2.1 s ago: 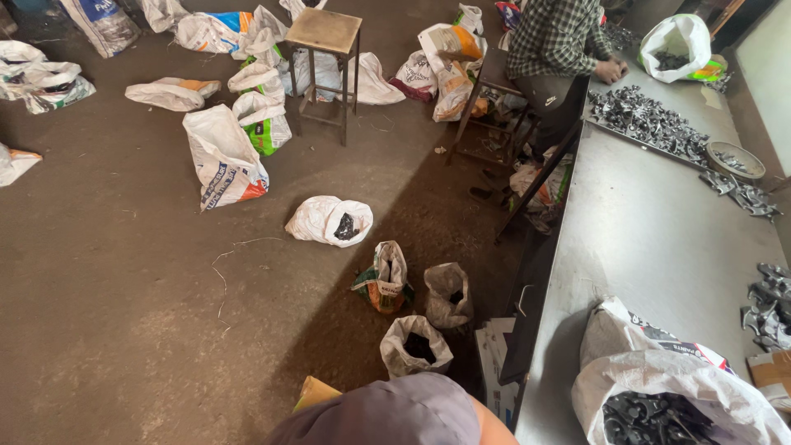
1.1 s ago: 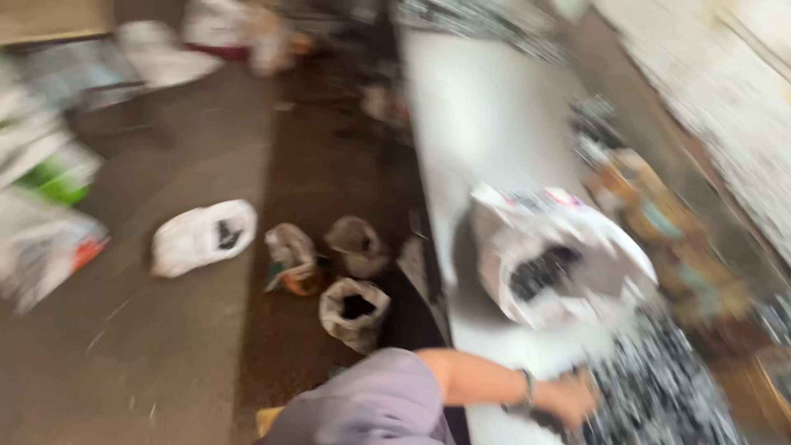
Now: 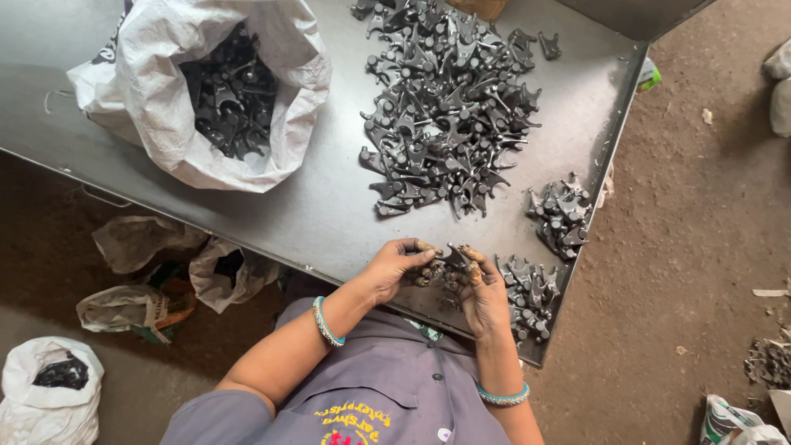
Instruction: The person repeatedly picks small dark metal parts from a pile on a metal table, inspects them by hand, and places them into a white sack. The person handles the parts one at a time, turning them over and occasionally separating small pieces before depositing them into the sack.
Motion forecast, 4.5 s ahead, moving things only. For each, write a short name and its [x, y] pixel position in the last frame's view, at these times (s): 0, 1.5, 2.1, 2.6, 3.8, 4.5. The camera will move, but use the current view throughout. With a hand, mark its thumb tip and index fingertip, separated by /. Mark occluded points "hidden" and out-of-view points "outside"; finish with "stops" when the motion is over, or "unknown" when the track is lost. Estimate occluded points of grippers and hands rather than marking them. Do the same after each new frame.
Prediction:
dark metal fork part: hidden [454, 259] [484, 263] hidden hidden hidden
handful of dark metal fork parts: [398, 198] [409, 222] [435, 241] [395, 255] [406, 259] [420, 257]
dark metal fork part: hidden hidden hidden [443, 234] [455, 254] [469, 260]
left hand: [431, 253]/[434, 252] [399, 234]/[400, 202] [433, 251]/[443, 241] [408, 241]/[411, 241] [419, 245]/[427, 247] [440, 254]/[441, 251]
right hand: [473, 267]/[466, 252] [456, 271]/[469, 252] [498, 271]/[485, 260] [443, 242]/[451, 222] [448, 265]/[464, 245] [488, 268]/[483, 256]

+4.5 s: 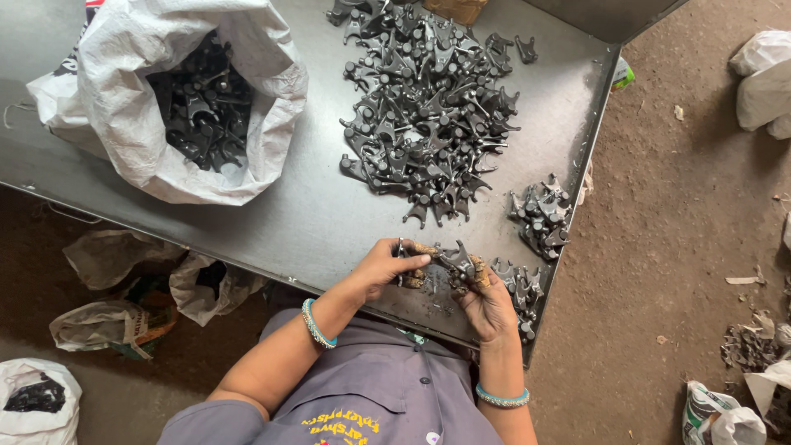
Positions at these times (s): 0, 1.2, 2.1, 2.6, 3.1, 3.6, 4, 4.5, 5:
handful of dark metal fork parts: [407, 262] [388, 258] [401, 267] [385, 251] hidden hidden hidden hidden hidden
dark metal fork part: hidden hidden hidden hidden [421, 211] [446, 257] [443, 268] [439, 272] [431, 267]
left hand: [426, 258]/[427, 254] [390, 232]/[406, 235] [411, 242]/[434, 249] [367, 210]/[407, 229] [219, 102]/[224, 73] [353, 187]/[364, 141] [390, 250]/[387, 212] [431, 282]/[433, 261] [418, 259]/[418, 263]
right hand: [474, 270]/[469, 258] [478, 260]/[470, 236] [477, 262]/[469, 265] [417, 258]/[438, 243] [398, 222]/[425, 197] [430, 268]/[440, 249] [459, 280]/[468, 253] [456, 282]/[464, 256] [444, 280]/[440, 269]

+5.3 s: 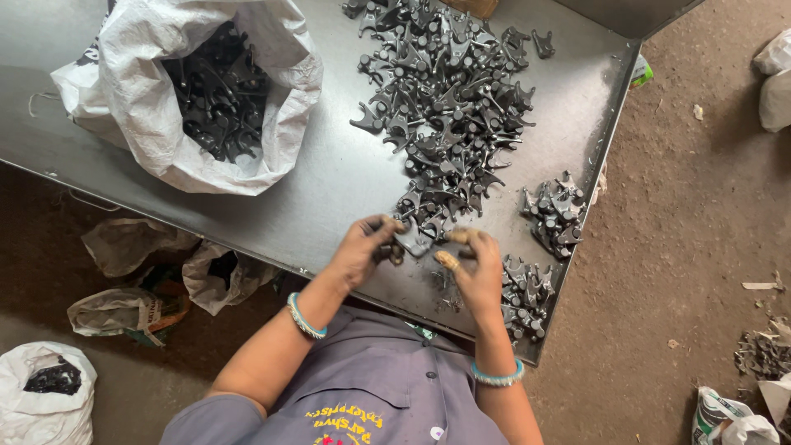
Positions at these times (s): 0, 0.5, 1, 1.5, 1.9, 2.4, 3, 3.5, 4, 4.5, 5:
dark metal fork part: hidden [463, 271] [467, 264] [441, 267] [248, 142] hidden hidden hidden hidden hidden hidden
dark metal fork part: hidden hidden hidden hidden [441, 223] [460, 257] [445, 257] [402, 231] hidden hidden hidden
dark metal fork part: hidden hidden hidden hidden hidden hidden hidden [428, 251] [454, 254] [442, 243] hidden
left hand: [393, 223]/[401, 230] [379, 200]/[383, 191] [411, 240]/[421, 233] [424, 261]/[422, 258] [288, 133]/[269, 110] [424, 244]/[431, 235] [430, 254]/[427, 257] [403, 218]/[403, 221] [423, 228]/[404, 198] [422, 218]/[428, 230] [410, 210]/[406, 191]
right hand: [441, 259]/[452, 242] [450, 274]/[463, 267] [478, 268]/[476, 261] [453, 266]/[455, 260] [427, 227]/[450, 207] [473, 264]/[473, 240] [462, 263]/[457, 256] [423, 265]/[432, 240] [463, 266]/[473, 245] [456, 248]/[458, 223] [438, 256]/[450, 227]

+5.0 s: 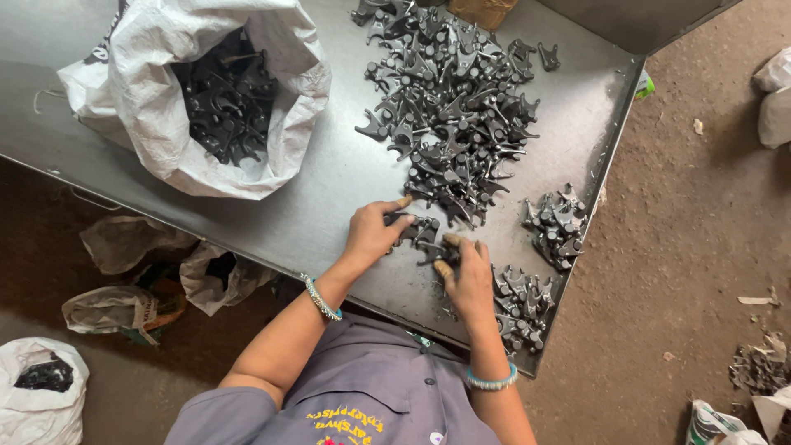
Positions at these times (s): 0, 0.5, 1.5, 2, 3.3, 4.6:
dark metal fork part: [439, 255] [461, 265] hidden hidden hidden hidden
dark metal fork part: hidden hidden [455, 255] [463, 274] [463, 282] hidden
dark metal fork part: [398, 222] [404, 227] [391, 237] [412, 240] [362, 184] hidden
dark metal fork part: [424, 231] [424, 231] [424, 231] [424, 231] [424, 231] [394, 212]
left hand: [411, 216]/[408, 197] [417, 230]/[417, 217] [410, 227]/[399, 216] [427, 241]/[415, 231] [385, 191]/[378, 167] [371, 197]/[382, 205]
right hand: [438, 264]/[451, 235] [445, 272]/[460, 255] [444, 271]/[470, 243] [458, 285]/[487, 264] [463, 293]/[468, 271] [423, 245]/[446, 231]

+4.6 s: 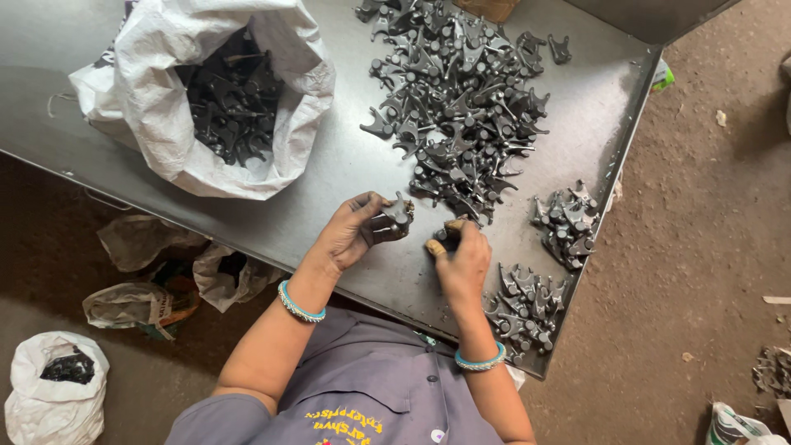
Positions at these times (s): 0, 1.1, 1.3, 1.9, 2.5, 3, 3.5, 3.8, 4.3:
dark metal fork part: hidden [449, 216] [464, 252] [477, 270] hidden hidden hidden hidden hidden
handful of dark metal fork parts: hidden hidden [434, 197] [430, 266] [408, 239] [426, 241] [438, 270] [432, 277] [437, 277]
dark metal fork part: hidden hidden hidden hidden [476, 221] [477, 263] [471, 268] [468, 261] hidden
left hand: [377, 196]/[389, 203] [433, 178]/[439, 144] [429, 194]/[439, 160] [449, 249]/[454, 249] [423, 230]/[427, 217] [437, 244]/[437, 225] [455, 257]/[450, 262] [452, 249]/[461, 260] [451, 251]/[456, 260]
right hand: [430, 243]/[453, 229] [441, 228]/[453, 206] [449, 261]/[468, 237] [483, 279]/[490, 251] [463, 231]/[473, 214] [480, 275]/[495, 261] [488, 271]/[490, 249] [489, 261]/[479, 254] [462, 275]/[463, 268]

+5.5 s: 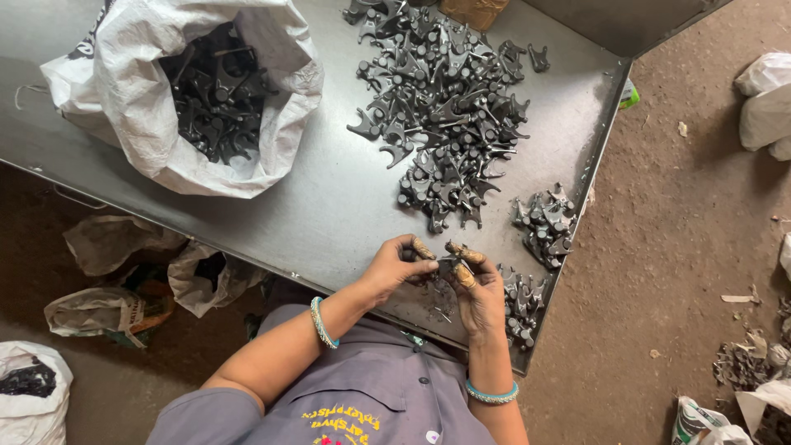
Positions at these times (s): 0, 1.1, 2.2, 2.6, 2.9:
dark metal fork part: [447, 266] [400, 226] hidden hidden hidden
dark metal fork part: hidden [477, 261] [455, 248] [456, 260] [448, 247]
dark metal fork part: hidden hidden [403, 215] [402, 237] [403, 258]
left hand: [437, 264]/[428, 257] [420, 233]/[415, 222] [406, 242]/[420, 192] [416, 243]/[418, 224] [397, 224]/[412, 236]
right hand: [461, 268]/[467, 255] [476, 255]/[480, 244] [457, 263]/[468, 249] [463, 274]/[464, 257] [444, 257]/[461, 235]

